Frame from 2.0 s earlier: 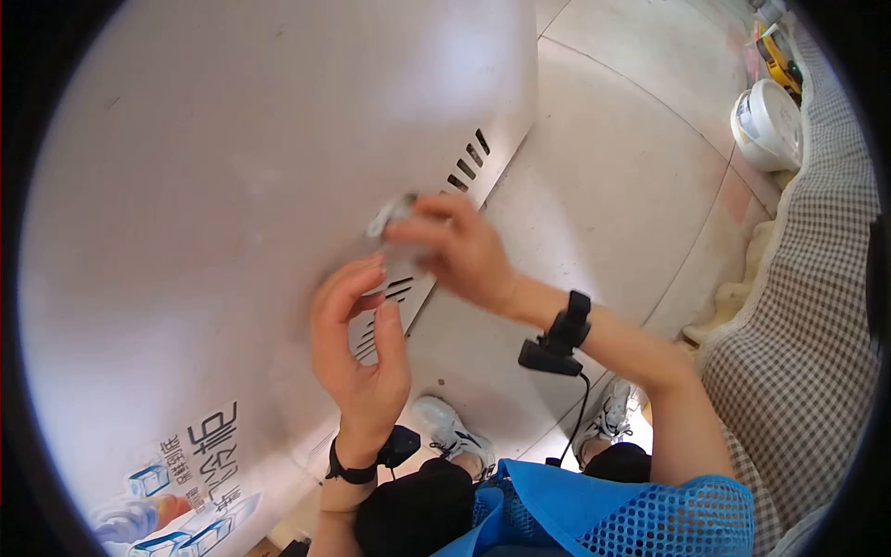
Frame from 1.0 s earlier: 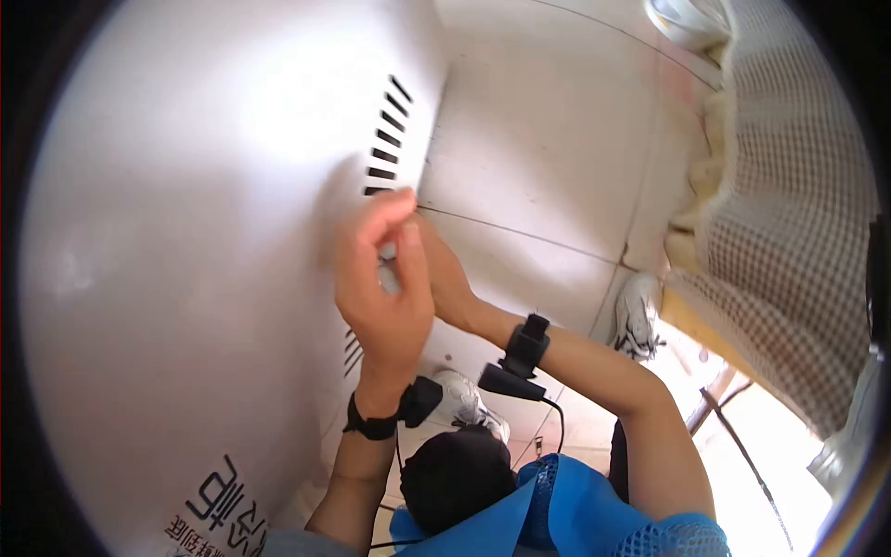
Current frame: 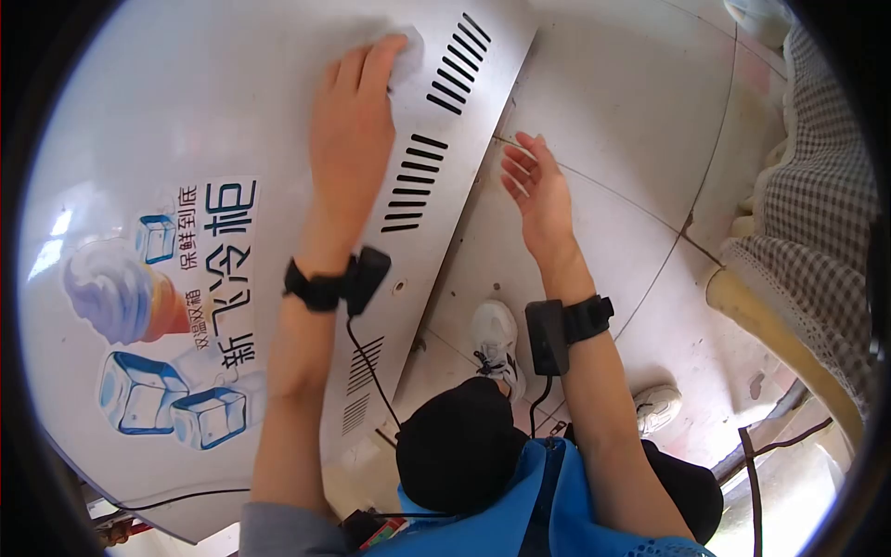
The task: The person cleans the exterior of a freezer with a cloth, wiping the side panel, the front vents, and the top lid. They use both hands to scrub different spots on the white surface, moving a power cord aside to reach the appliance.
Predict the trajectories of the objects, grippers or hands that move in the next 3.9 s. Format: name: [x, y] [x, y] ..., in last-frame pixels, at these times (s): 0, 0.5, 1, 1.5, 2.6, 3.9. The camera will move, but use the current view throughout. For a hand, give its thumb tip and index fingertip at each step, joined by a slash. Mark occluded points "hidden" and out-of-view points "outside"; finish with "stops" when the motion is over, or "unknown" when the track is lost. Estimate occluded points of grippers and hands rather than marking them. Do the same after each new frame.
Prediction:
light gray cloth: [404, 53] [394, 69] [366, 242] [409, 194] [483, 93] [453, 216]
left hand: [382, 83]/[396, 59] [400, 109]/[418, 83] [368, 287]/[381, 253] [406, 238]/[418, 213] [486, 124]/[488, 120] [448, 240]/[454, 227]
right hand: [537, 140]/[513, 140] [567, 146]/[545, 142] [544, 160]/[525, 155] [493, 195]/[478, 194] [556, 194]/[542, 189] [546, 192]/[533, 186]

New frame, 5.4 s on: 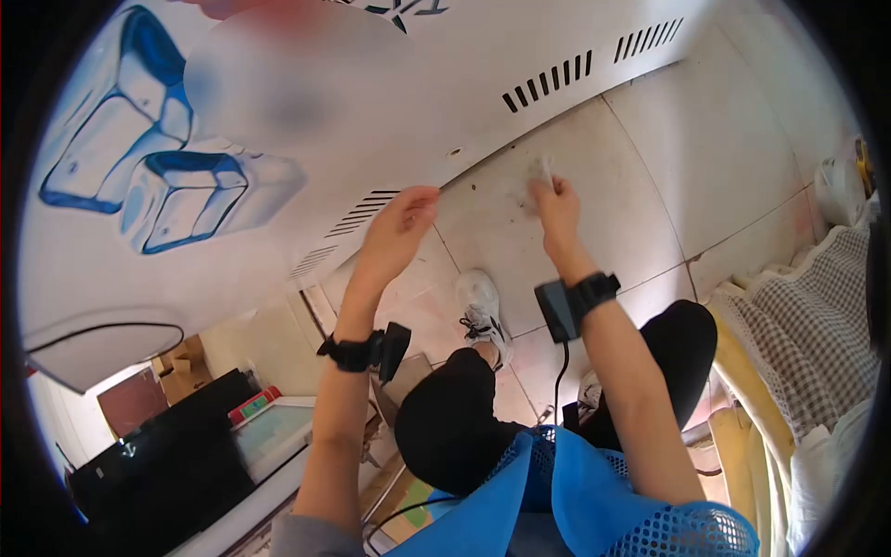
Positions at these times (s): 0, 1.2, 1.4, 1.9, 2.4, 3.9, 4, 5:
light gray cloth: [536, 185] [430, 191] [442, 163] [475, 138] [394, 114] [424, 122] [373, 127] [226, 149]
left hand: [437, 218]/[436, 200] [405, 220]/[411, 213] [399, 219]/[401, 211] [407, 216]/[410, 208] [400, 168]/[404, 156] [424, 156]/[438, 126] [372, 154]/[378, 122] [245, 189]/[232, 158]
right hand: [534, 181]/[538, 179] [435, 179]/[443, 180] [446, 156]/[459, 155] [484, 124]/[495, 123] [399, 111]/[411, 86] [555, 84]/[549, 33] [555, 86]/[548, 40] [411, 135]/[382, 105]

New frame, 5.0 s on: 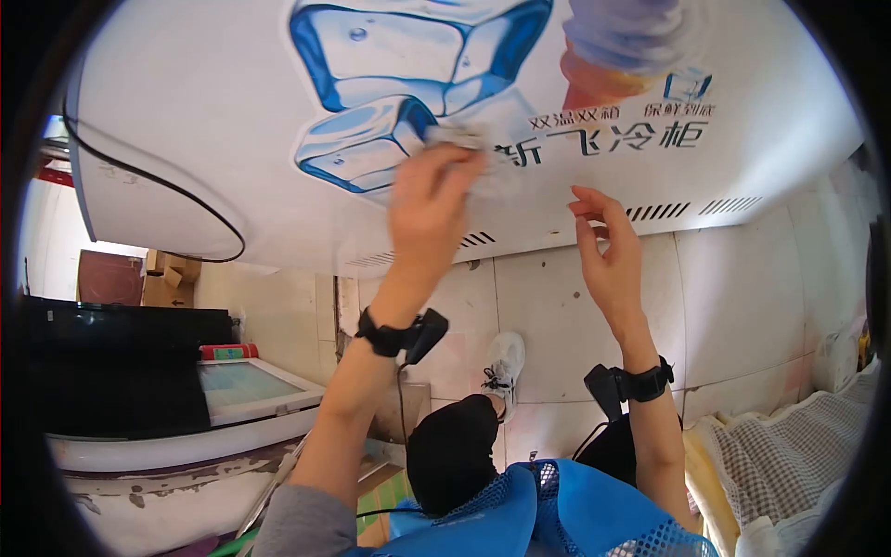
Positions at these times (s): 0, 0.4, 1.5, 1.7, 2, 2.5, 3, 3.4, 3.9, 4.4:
light gray cloth: [459, 143] [446, 31] [96, 89] [76, 113] [320, 97] [250, 134] [298, 148] [386, 213] [451, 134] [397, 185]
left hand: [449, 184]/[468, 157] [417, 77]/[443, 27] [118, 98]/[98, 75] [109, 117]/[90, 99] [336, 144]/[333, 110] [239, 163]/[220, 141] [305, 180]/[295, 157] [396, 236]/[391, 214] [440, 171]/[453, 152] [397, 214]/[403, 191]
right hand: [585, 224]/[579, 193] [500, 101]/[486, 25] [147, 91]/[82, 97] [123, 131]/[83, 116] [402, 141]/[335, 103] [289, 449]/[246, 429] [331, 216]/[269, 203] [424, 225]/[398, 212] [492, 158]/[477, 141] [441, 195]/[422, 183]

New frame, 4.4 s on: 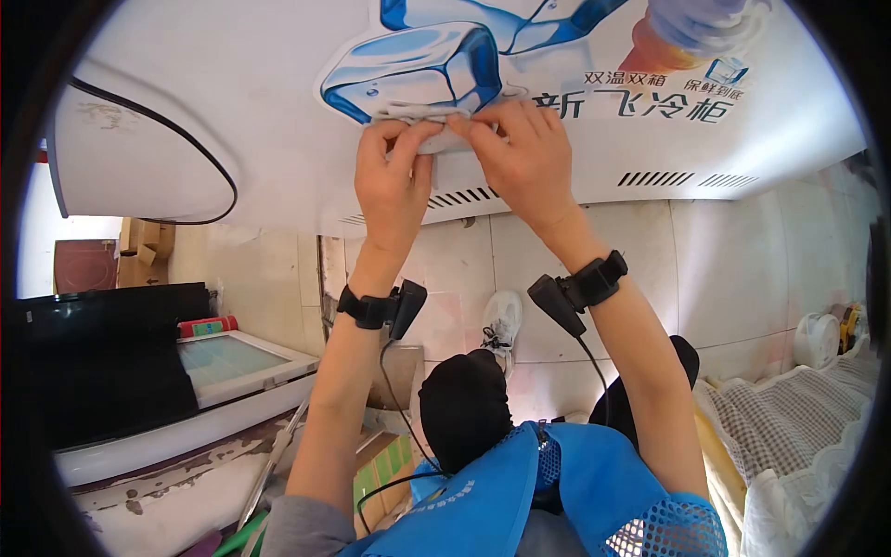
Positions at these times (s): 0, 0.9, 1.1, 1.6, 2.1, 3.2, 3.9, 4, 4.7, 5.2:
light gray cloth: [432, 125] [461, 74] [223, 45] [99, 190] [115, 99] [86, 131] [181, 138] [134, 154] [143, 164] [358, 104]
black power cord: [184, 135] [184, 135] [184, 135] [144, 126] [225, 5] [219, 22] [212, 24] [216, 26] [213, 92] [218, 142]
left hand: [425, 157]/[439, 131] [444, 107]/[460, 69] [263, 78]/[240, 42] [95, 198]/[76, 213] [113, 126]/[96, 94] [86, 144]/[69, 139] [189, 162]/[172, 140] [126, 159]/[107, 150] [143, 172]/[124, 169] [353, 131]/[342, 98]
right hand: [481, 138]/[463, 124] [507, 110]/[506, 66] [328, 96]/[267, 31] [134, 122]/[96, 127] [180, 57]/[176, 63] [181, 57]/[180, 64] [192, 58]/[185, 65] [203, 54]/[184, 64] [257, 91]/[205, 117] [524, 102]/[493, 71]

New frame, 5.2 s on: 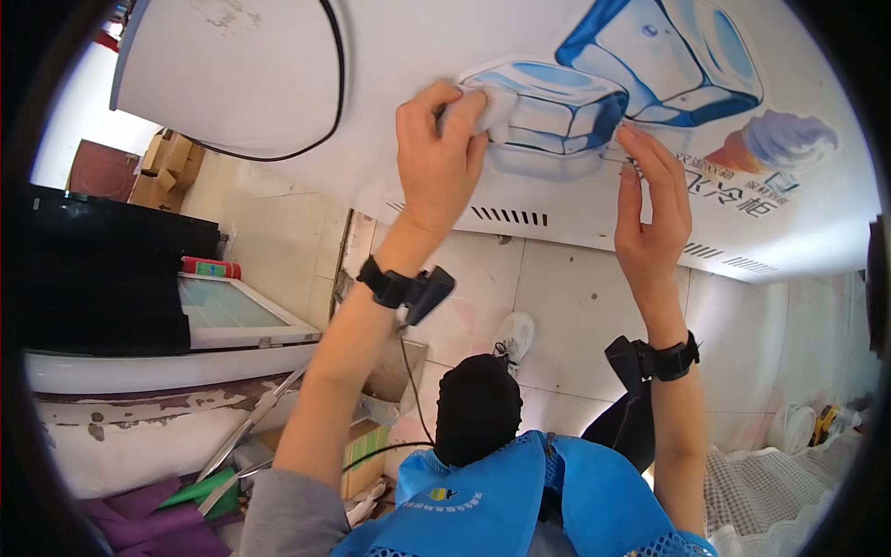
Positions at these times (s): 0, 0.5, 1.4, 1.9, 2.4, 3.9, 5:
light gray cloth: [490, 109] [575, 162] [660, 248] [616, 274] [608, 297] [593, 248] [562, 245]
left hand: [471, 130]/[483, 99] [542, 163]/[569, 147] [647, 265]/[657, 264] [618, 266]/[612, 256] [612, 266]/[594, 277] [562, 245]/[561, 249] [534, 238]/[534, 239]
right hand: [637, 166]/[629, 135] [711, 216]/[718, 193] [673, 311]/[679, 302] [615, 300]/[620, 298] [634, 306]/[631, 304] [596, 246]/[596, 248] [561, 244]/[568, 243]

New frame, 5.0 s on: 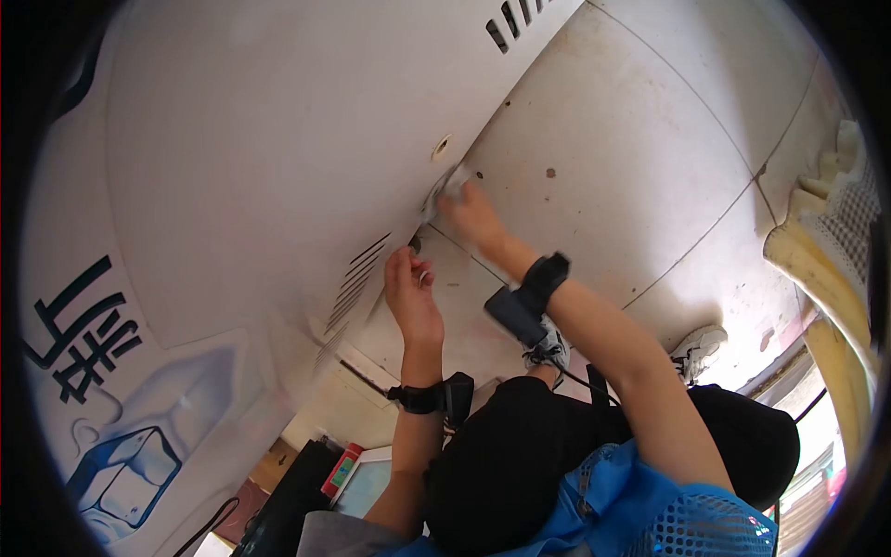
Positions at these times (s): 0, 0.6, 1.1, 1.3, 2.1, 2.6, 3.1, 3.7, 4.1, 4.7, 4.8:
light gray cloth: [444, 191] [427, 213] [457, 240] [418, 273] [388, 278] [463, 153] [358, 331] [359, 318] [374, 304] [310, 376] [311, 342]
left hand: [401, 254]/[405, 249] [415, 260]/[406, 256] [463, 251]/[444, 243] [406, 285]/[407, 277] [370, 283]/[379, 269] [436, 161]/[444, 141] [345, 330]/[346, 321] [345, 323]/[348, 309] [375, 305]/[375, 297] [293, 377]/[268, 387] [303, 339]/[282, 348]
right hand: [439, 195]/[448, 176] [437, 207]/[441, 194] [461, 257]/[461, 247] [471, 231]/[473, 207] [544, 159]/[525, 159] [547, 150]/[529, 150] [556, 149]/[537, 145] [556, 140]/[537, 137] [542, 142]/[524, 139] [540, 124]/[518, 120] [540, 125]/[517, 121]

